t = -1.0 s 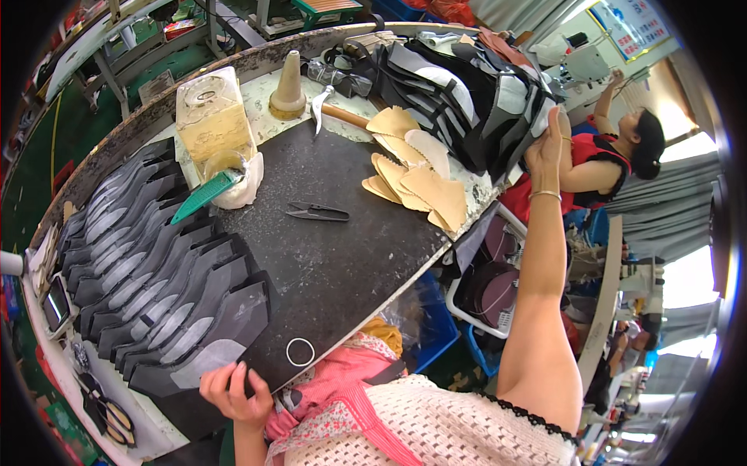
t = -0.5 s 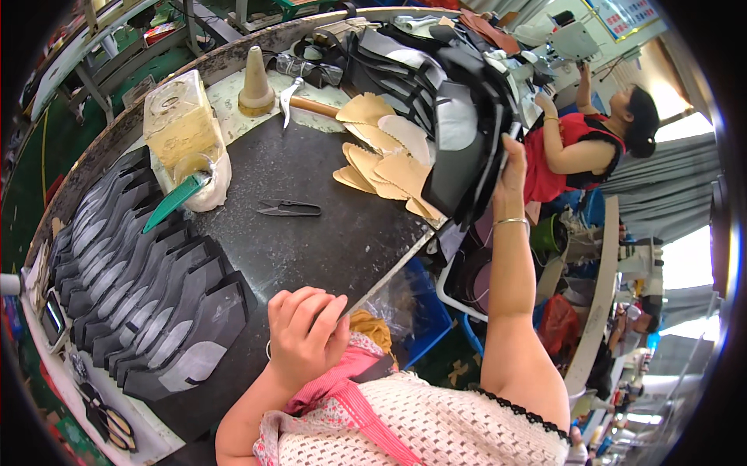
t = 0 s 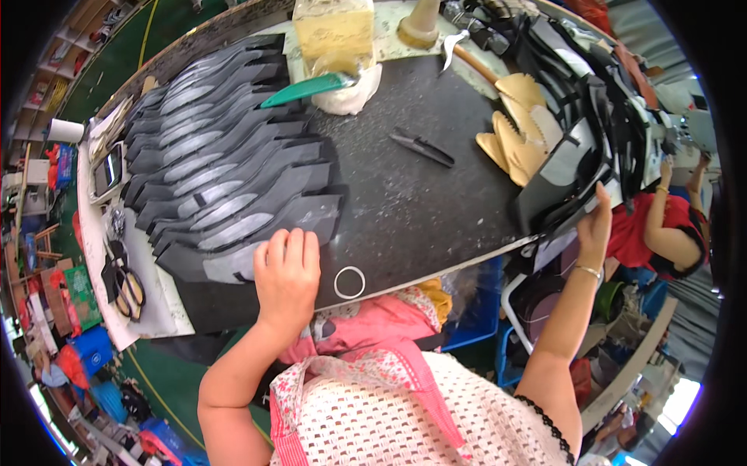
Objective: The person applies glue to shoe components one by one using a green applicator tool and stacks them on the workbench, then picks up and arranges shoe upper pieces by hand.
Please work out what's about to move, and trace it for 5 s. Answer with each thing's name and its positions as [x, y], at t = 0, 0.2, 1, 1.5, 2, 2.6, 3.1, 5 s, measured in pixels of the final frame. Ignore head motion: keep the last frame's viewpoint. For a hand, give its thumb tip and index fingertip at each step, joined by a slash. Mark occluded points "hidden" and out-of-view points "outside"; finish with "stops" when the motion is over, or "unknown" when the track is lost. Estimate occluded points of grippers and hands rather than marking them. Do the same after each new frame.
stack of black and grey shoe uppers: [572, 163] [571, 172] [603, 198] [616, 188] [611, 182] [688, 127] [670, 98] [670, 98]
bunch of dark shoe uppers with grey patches: [587, 66] [587, 66] [587, 66] [587, 66] [587, 66] [587, 66] [595, 67] [552, 50]
left hand: [321, 259]/[317, 235] [305, 251]/[301, 236] [275, 243]/[273, 235] [282, 246]/[283, 236] [295, 252]/[285, 228] [342, 274]/[338, 241] [356, 270]/[358, 242] [385, 263]/[395, 242]
right hand: [597, 187]/[592, 178] [607, 187]/[600, 177] [621, 188]/[612, 171] [606, 192]/[599, 181] [592, 195]/[586, 177] [654, 123]/[666, 131] [601, 116]/[608, 114] [578, 64]/[580, 45]

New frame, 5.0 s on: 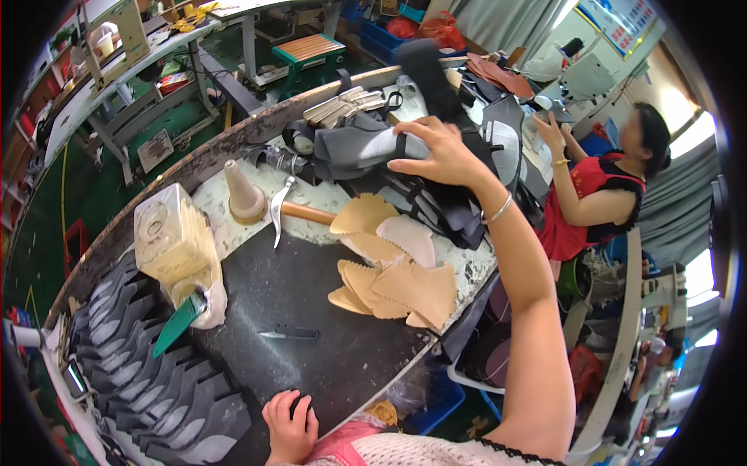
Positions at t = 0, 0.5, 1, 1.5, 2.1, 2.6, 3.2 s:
bunch of dark shoe uppers with grey patches: [379, 146] [373, 174] [385, 191] [385, 191] [385, 191] [385, 191] hidden
bunch of black shoe upper pieces: hidden [442, 151] [447, 137] [461, 144] [465, 148] [463, 140] [400, 252]
left hand: [310, 415]/[308, 400] [319, 414]/[317, 401] [324, 414]/[322, 400] [320, 412]/[318, 401] [330, 411]/[330, 401] [331, 411]/[332, 402] [342, 367]/[312, 302]
right hand: [408, 149]/[409, 117] [390, 196]/[395, 172] [465, 168]/[473, 148] [492, 161]/[497, 156] [507, 139]/[495, 155] [501, 135]/[501, 150] [469, 281]/[459, 262]

